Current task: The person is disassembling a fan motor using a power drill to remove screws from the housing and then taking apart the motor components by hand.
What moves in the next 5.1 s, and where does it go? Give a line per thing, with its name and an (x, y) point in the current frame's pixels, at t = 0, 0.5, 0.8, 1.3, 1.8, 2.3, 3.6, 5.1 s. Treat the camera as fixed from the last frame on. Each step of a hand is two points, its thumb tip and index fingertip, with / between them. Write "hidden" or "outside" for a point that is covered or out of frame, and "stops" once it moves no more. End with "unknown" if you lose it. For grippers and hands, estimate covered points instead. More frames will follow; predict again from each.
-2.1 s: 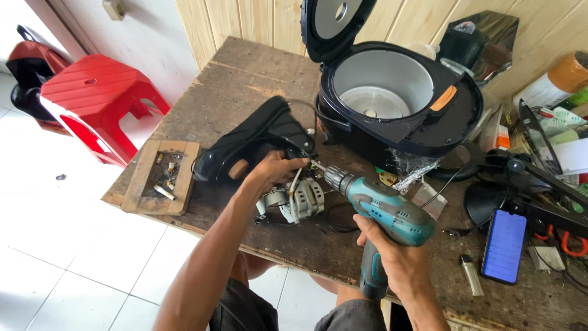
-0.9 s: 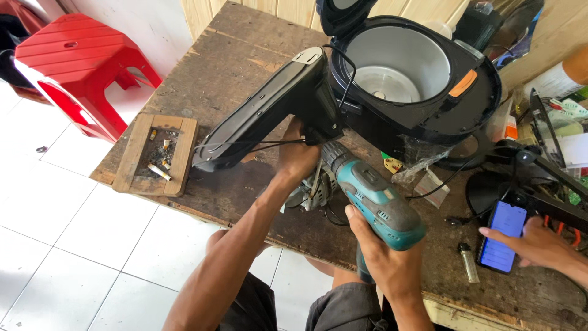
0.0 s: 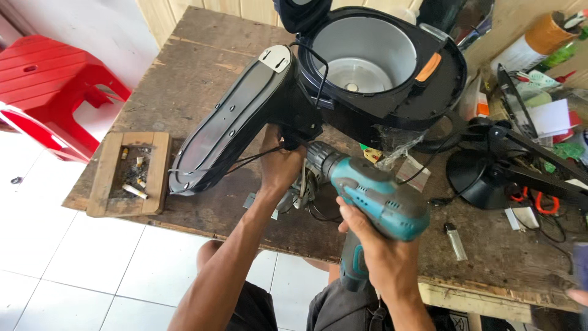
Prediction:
teal cordless drill: (375, 197) (359, 199) (368, 191) (370, 191) (370, 193) (367, 191) (376, 205) (378, 206)
black plastic fan base: (243, 115) (243, 121) (242, 121) (241, 120) (243, 123) (240, 122) (219, 107) (219, 107)
silver fan motor: (301, 188) (301, 193) (305, 191) (306, 191) (306, 193) (304, 192) (280, 165) (280, 165)
square wooden ashtray: (131, 174) (131, 174) (131, 174) (131, 174) (131, 174) (131, 174) (124, 171) outside
left hand: (300, 147)/(295, 125) (304, 146)/(293, 128) (304, 148)/(296, 135) (308, 141)/(289, 115) (309, 150)/(299, 138) (310, 145)/(298, 127) (178, 196)/(135, 184) unknown
right hand: (345, 212)/(340, 203) (331, 221)/(339, 214) (338, 209)/(339, 206) (338, 211)/(340, 215) (341, 211)/(341, 206) (338, 210)/(339, 206) (390, 235)/(383, 180) outside

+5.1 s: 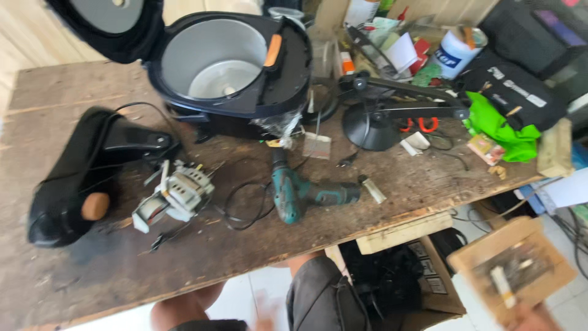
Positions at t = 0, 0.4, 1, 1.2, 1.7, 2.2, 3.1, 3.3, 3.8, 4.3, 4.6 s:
silver fan motor: (176, 195) (176, 195) (176, 195) (176, 195) (181, 188) (180, 194) (186, 193) (184, 193) (142, 238) (144, 229) (145, 239)
square wooden ashtray: (513, 268) (518, 190) hidden hidden hidden hidden hidden hidden hidden hidden hidden
black rice cooker with open lid: (230, 75) (230, 75) (230, 75) (230, 75) (230, 75) (230, 75) (194, 54) (189, 51) (198, 70) stops
right hand: (494, 294)/(500, 269) (533, 204)/(521, 195) (417, 173)/(414, 162) (331, 199)/(330, 179) (259, 208)/(264, 188) (295, 109)/(322, 104) (246, 47)/(253, 61) (248, 38)/(266, 62) (273, 189)/(279, 155) (248, 202)/(250, 197) (210, 235)/(193, 212)

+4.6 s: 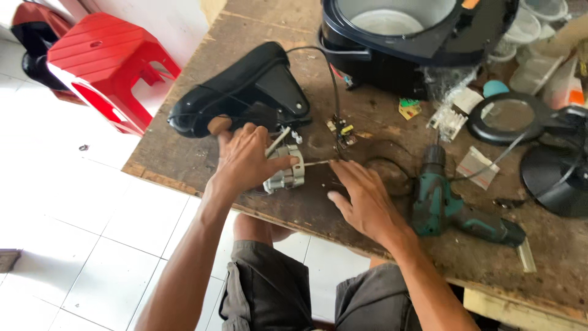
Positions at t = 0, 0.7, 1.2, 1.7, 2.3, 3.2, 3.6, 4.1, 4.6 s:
teal cordless drill: (439, 202) (439, 202) (435, 198) (396, 204) (378, 192) (386, 182) stops
black plastic fan base: (241, 89) (241, 89) (241, 89) (241, 89) (241, 89) (242, 86) (241, 83) (248, 70) (260, 66)
left hand: (294, 168)/(266, 153) (295, 161)/(277, 138) (294, 155)/(278, 135) (273, 135)/(273, 132) (268, 129)/(270, 126) (298, 123)/(283, 121) (300, 126)/(289, 121) (297, 125)/(286, 100) (308, 129)/(297, 105)
right hand: (334, 197)/(332, 169) (451, 237)/(457, 191) (442, 232)/(456, 184) (404, 237)/(412, 184) (393, 224)/(397, 177) (402, 212)/(411, 174) (438, 237)/(469, 204) (416, 219)/(446, 186) (405, 216)/(419, 170)

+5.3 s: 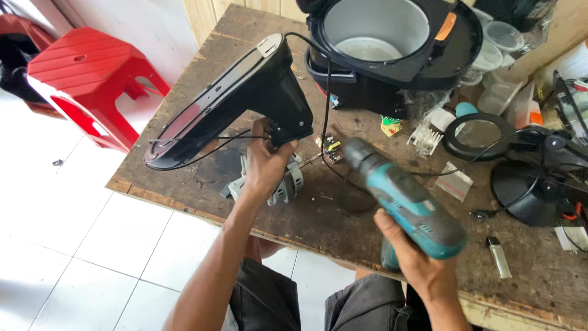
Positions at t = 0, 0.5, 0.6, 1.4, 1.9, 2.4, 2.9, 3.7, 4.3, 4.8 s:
teal cordless drill: (409, 204) (354, 211) (354, 211) (383, 208) (392, 212) (399, 208) (410, 210) (385, 219) (407, 220) (365, 217)
black plastic fan base: (239, 97) (241, 101) (237, 104) (258, 109) (265, 114) (266, 114) (266, 110) (273, 107) (255, 76) (251, 75)
silver fan motor: (283, 181) (280, 187) (247, 191) (262, 192) (268, 192) (267, 192) (267, 191) (265, 191) (275, 181) (272, 177)
left hand: (295, 146)/(279, 124) (287, 150)/(287, 130) (286, 148)/(283, 131) (307, 150)/(299, 128) (312, 151)/(298, 130) (313, 151)/(303, 138) (311, 151)/(306, 128) (314, 152)/(308, 126) (283, 145)/(278, 132) (285, 137)/(280, 116)
right hand: (382, 220)/(386, 221) (336, 228)/(361, 188) (335, 227)/(360, 188) (354, 223)/(379, 181) (361, 233)/(377, 198) (372, 236)/(365, 218) (386, 225)/(377, 218) (362, 231)/(390, 190) (388, 238)/(414, 200) (376, 252)/(370, 195)

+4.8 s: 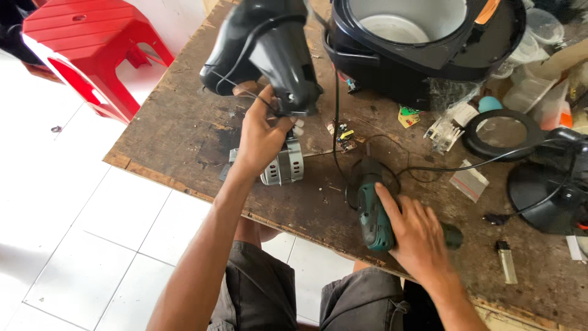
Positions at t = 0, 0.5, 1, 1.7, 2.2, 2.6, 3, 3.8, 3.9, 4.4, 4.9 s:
black plastic fan base: (265, 48) (271, 42) (287, 43) (294, 62) (302, 62) (295, 65) (306, 64) (328, 54) (325, 54) (355, 54) (349, 62)
silver fan motor: (281, 164) (282, 162) (286, 171) (288, 162) (288, 162) (288, 162) (288, 162) (305, 183) (306, 184) (329, 191) (329, 192)
left hand: (297, 121)/(294, 97) (282, 132)/(293, 89) (301, 150)/(297, 109) (277, 138)/(273, 111) (195, 168)/(171, 148) (287, 179)/(287, 160) (297, 152)/(283, 134) (328, 151)/(328, 142) (326, 153)/(327, 153) (331, 154)/(323, 159) (328, 151)/(330, 158)
right hand: (381, 247)/(382, 189) (334, 145)/(348, 107) (290, 80)/(312, 68) (313, 115)/(328, 75) (320, 110)/(331, 77) (315, 109)/(327, 82) (316, 105)/(332, 86) (336, 103)/(351, 83) (334, 107)/(350, 85) (359, 99)/(375, 83) (363, 107)/(370, 93)

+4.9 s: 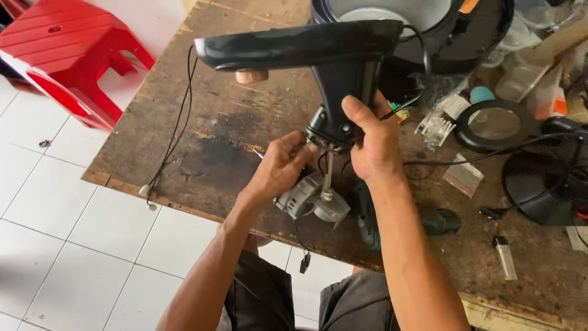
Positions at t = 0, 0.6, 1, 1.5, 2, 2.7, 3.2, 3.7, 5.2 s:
teal cordless drill: (369, 219) (369, 219) (369, 219) (369, 219) (370, 208) (391, 254) (362, 256) (364, 253) (353, 256)
black plastic fan base: (326, 57) (295, 49) (265, 45) (212, 48) (206, 67) (208, 110) (206, 107) (208, 107) (210, 102)
silver fan motor: (312, 197) (307, 190) (313, 177) (296, 187) (316, 168) (331, 155) (330, 146) stops
left hand: (312, 152)/(315, 159) (297, 139)/(302, 151) (306, 143)/(307, 137) (291, 153)/(282, 142) (303, 133)/(300, 133) (325, 135)/(298, 126) (323, 130)/(300, 128) (325, 129)/(304, 130) (327, 129)/(307, 127)
right hand: (344, 104)/(351, 88) (319, 170)/(319, 154) (307, 204)/(324, 181) (367, 243)/(364, 208) (398, 237)/(386, 186) (365, 266)/(373, 243) (344, 264)/(371, 234) (343, 258)/(346, 242) (341, 258)/(368, 230)

